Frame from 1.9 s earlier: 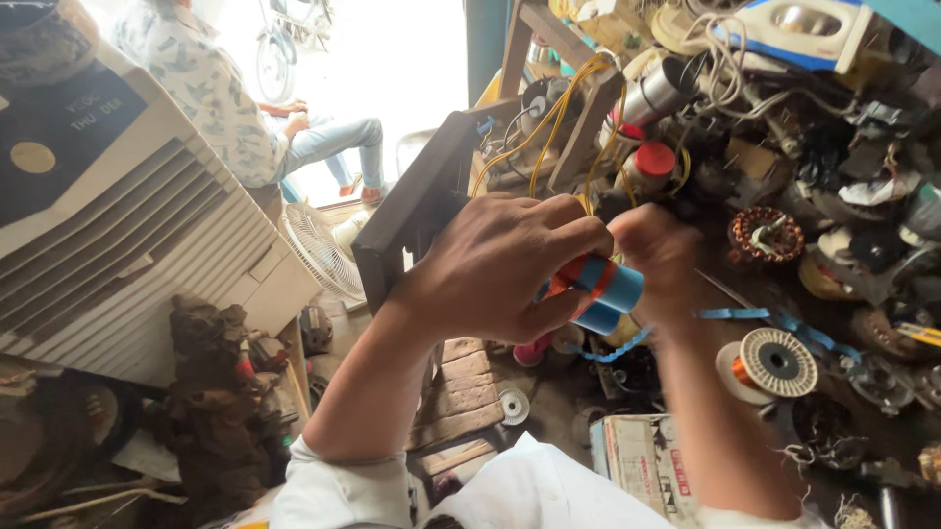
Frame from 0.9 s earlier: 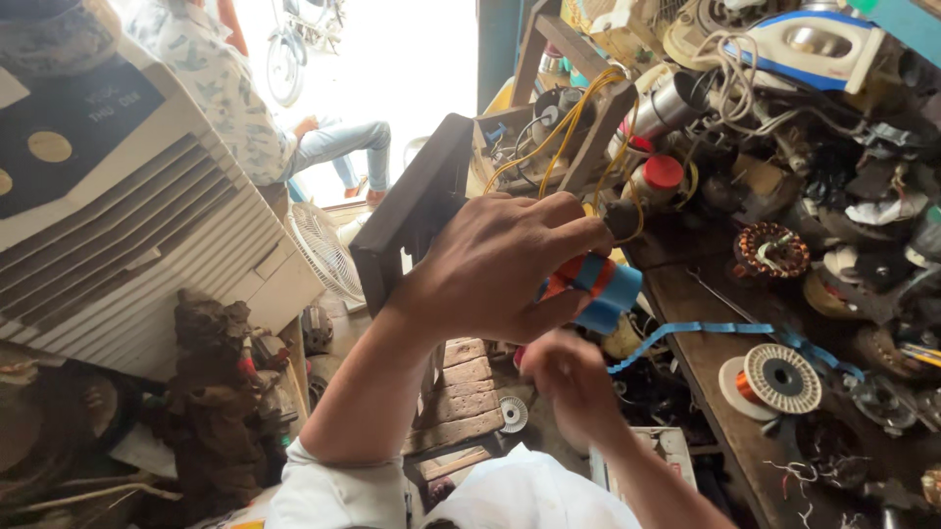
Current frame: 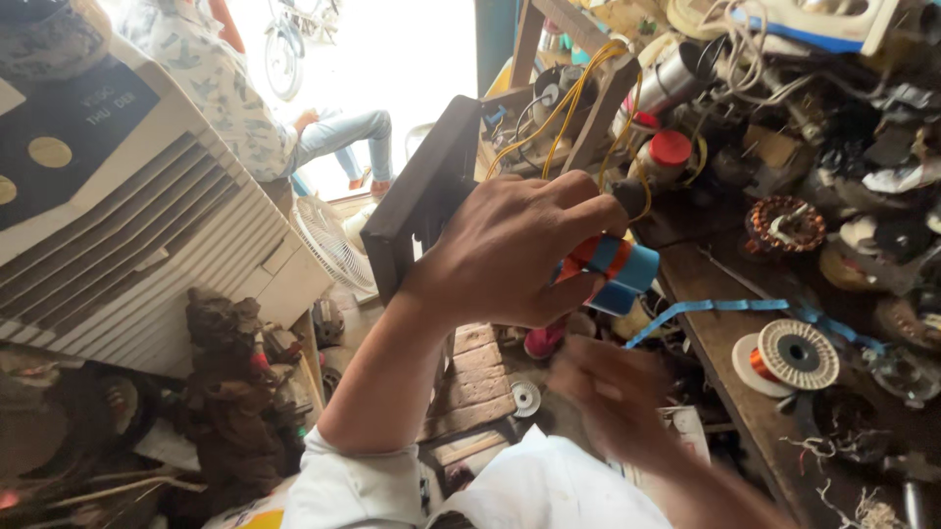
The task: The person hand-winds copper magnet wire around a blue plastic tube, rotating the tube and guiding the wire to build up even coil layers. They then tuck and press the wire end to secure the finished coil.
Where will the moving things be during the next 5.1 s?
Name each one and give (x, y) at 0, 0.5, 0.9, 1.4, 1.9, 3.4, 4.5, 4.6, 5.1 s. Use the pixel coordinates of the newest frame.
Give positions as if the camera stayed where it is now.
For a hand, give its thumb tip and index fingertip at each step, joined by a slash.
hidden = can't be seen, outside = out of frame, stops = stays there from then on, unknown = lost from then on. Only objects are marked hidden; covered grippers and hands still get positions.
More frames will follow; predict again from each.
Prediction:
blue plastic tubes with copper wire coil: (610, 272) (618, 284) (607, 278) (606, 284) (608, 286) (589, 273) (607, 279) (605, 283) (615, 283)
left hand: (591, 278)/(612, 225) (599, 284)/(616, 237) (591, 281)/(604, 235) (598, 281)/(605, 246) (591, 288)/(607, 248) (569, 284)/(588, 238) (589, 280)/(601, 244) (579, 292)/(601, 243) (589, 289)/(608, 246)
right hand: (564, 375)/(560, 360) (631, 373)/(623, 359) (573, 393)/(574, 373) (631, 336)/(631, 341) (684, 261)/(676, 280) (555, 306)/(544, 311) (635, 312)/(633, 321) (637, 237)/(627, 249) (600, 242)/(606, 234)

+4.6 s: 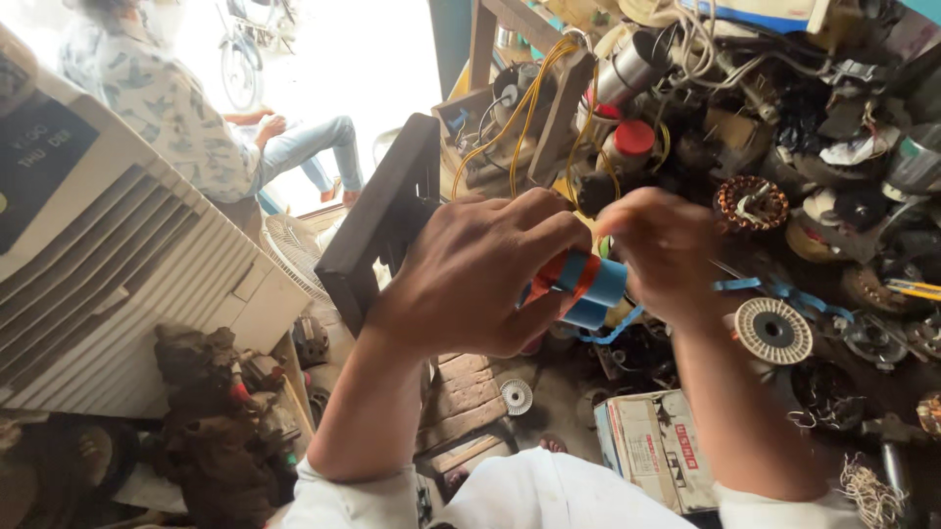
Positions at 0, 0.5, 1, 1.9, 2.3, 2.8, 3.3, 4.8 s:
left hand: (554, 296)/(571, 246) (564, 291)/(578, 247) (551, 280)/(561, 237) (556, 288)/(570, 242) (550, 289)/(555, 248) (545, 284)/(558, 233) (544, 279)/(557, 238) (563, 278)/(567, 235)
right hand: (608, 232)/(600, 243) (573, 239)/(579, 230) (550, 287)/(567, 266) (556, 281)/(565, 259) (544, 270)/(580, 225) (534, 279)/(567, 240) (510, 345)/(513, 350) (621, 324)/(629, 335)

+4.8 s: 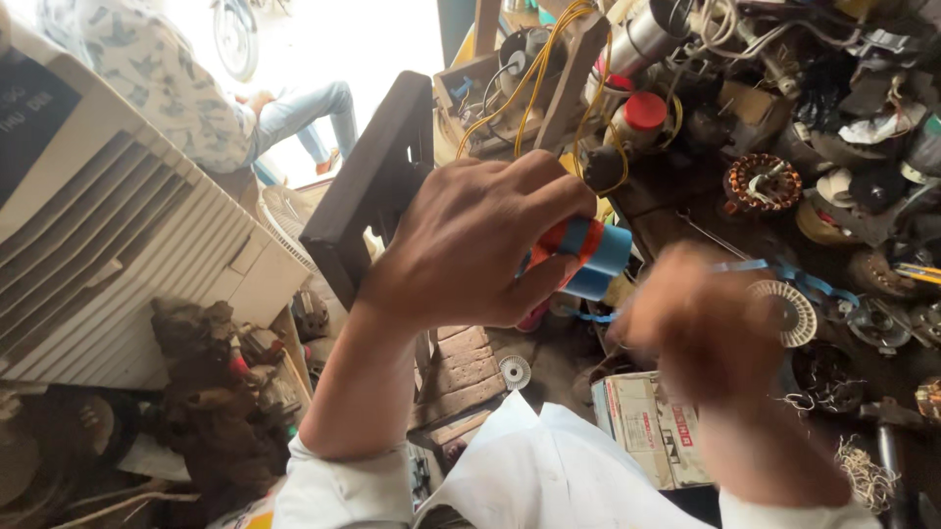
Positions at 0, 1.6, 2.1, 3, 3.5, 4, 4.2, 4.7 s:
blue plastic tubes with copper wire coil: (584, 254) (587, 252) (573, 257) (562, 258) (561, 260) (572, 265) (574, 269) (558, 265)
left hand: (569, 259)/(575, 214) (576, 259)/(578, 211) (554, 266)/(569, 217) (544, 267)/(565, 220) (544, 255)/(564, 216) (554, 273)/(568, 226) (553, 282)/(567, 231) (547, 272)/(560, 223)
right hand: (626, 306)/(633, 317) (593, 278)/(574, 266) (538, 319)/(540, 318) (525, 333)/(529, 339) (542, 355)/(550, 361) (590, 334)/(595, 344) (608, 229)/(610, 233) (547, 237)/(567, 208)

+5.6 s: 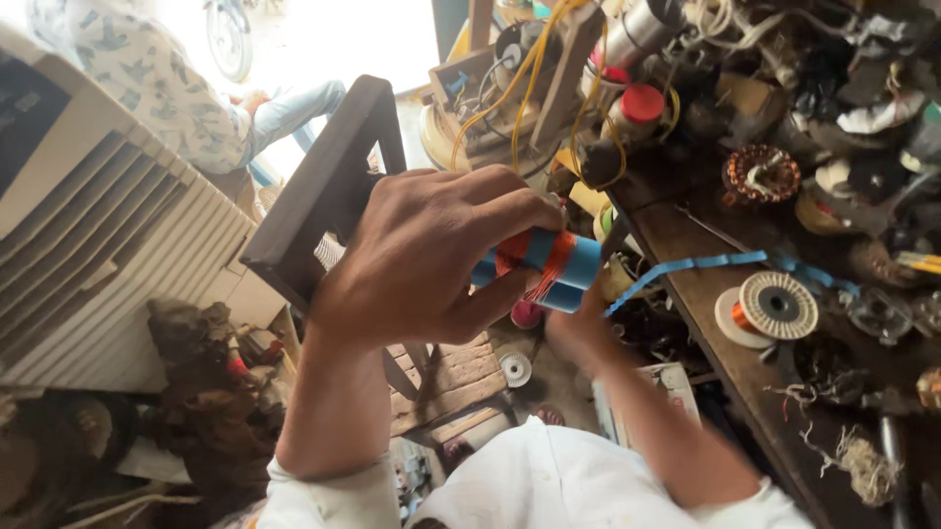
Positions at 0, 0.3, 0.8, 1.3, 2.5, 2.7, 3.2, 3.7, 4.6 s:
blue plastic tubes with copper wire coil: (548, 267) (552, 280) (547, 277) (544, 270) (563, 265) (564, 262) (583, 262) (573, 254) (565, 265)
left hand: (527, 275)/(552, 224) (533, 289)/(553, 241) (528, 280)/(548, 234) (526, 273)/(551, 230) (542, 263)/(554, 221) (539, 272)/(560, 219) (562, 272)/(586, 220) (550, 261)/(573, 211) (541, 270)/(569, 222)
right hand: (532, 258)/(539, 249) (615, 259)/(612, 272) (590, 232)/(592, 227) (564, 227)/(571, 225) (579, 343)/(583, 353) (578, 223)/(584, 205) (585, 227)/(589, 213) (556, 255)/(571, 239) (576, 201)/(572, 201)

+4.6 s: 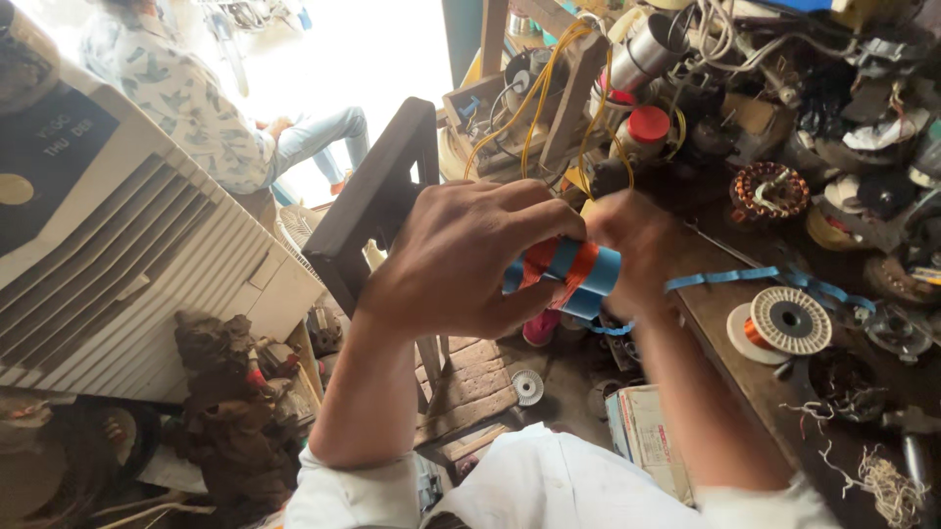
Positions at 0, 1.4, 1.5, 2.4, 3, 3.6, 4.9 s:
blue plastic tubes with copper wire coil: (570, 275) (578, 273) (568, 260) (578, 255) (585, 264) (597, 277) (575, 273)
left hand: (547, 280)/(573, 234) (551, 278)/(571, 230) (541, 267)/(559, 222) (557, 262)/(576, 217) (564, 271)/(580, 226) (576, 289)/(596, 239) (553, 275)/(572, 231)
right hand: (583, 216)/(579, 216) (583, 242)/(589, 240) (552, 302)/(557, 293) (559, 285)/(568, 264) (582, 333)/(583, 340) (650, 258)/(647, 266) (607, 356)/(606, 357)

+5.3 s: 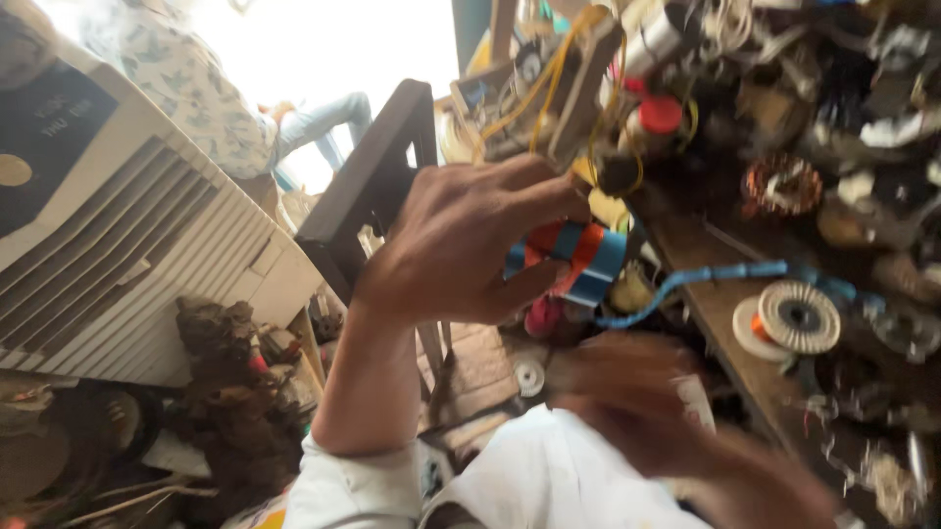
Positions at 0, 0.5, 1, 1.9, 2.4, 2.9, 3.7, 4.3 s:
blue plastic tubes with copper wire coil: (573, 262) (569, 259) (564, 255) (559, 270) (576, 279) (580, 271) (577, 265) (585, 278)
left hand: (550, 259)/(575, 218) (550, 266)/(576, 214) (545, 256)/(572, 208) (540, 274)/(564, 230) (554, 288)/(578, 238) (562, 276)/(584, 228) (551, 272)/(578, 220) (561, 285)/(575, 238)
right hand: (552, 364)/(564, 367) (583, 343)/(585, 357) (596, 276)/(599, 285) (567, 310)/(575, 318) (631, 299)/(639, 308) (627, 266)/(627, 273) (568, 364)/(570, 357) (632, 259)/(636, 273)

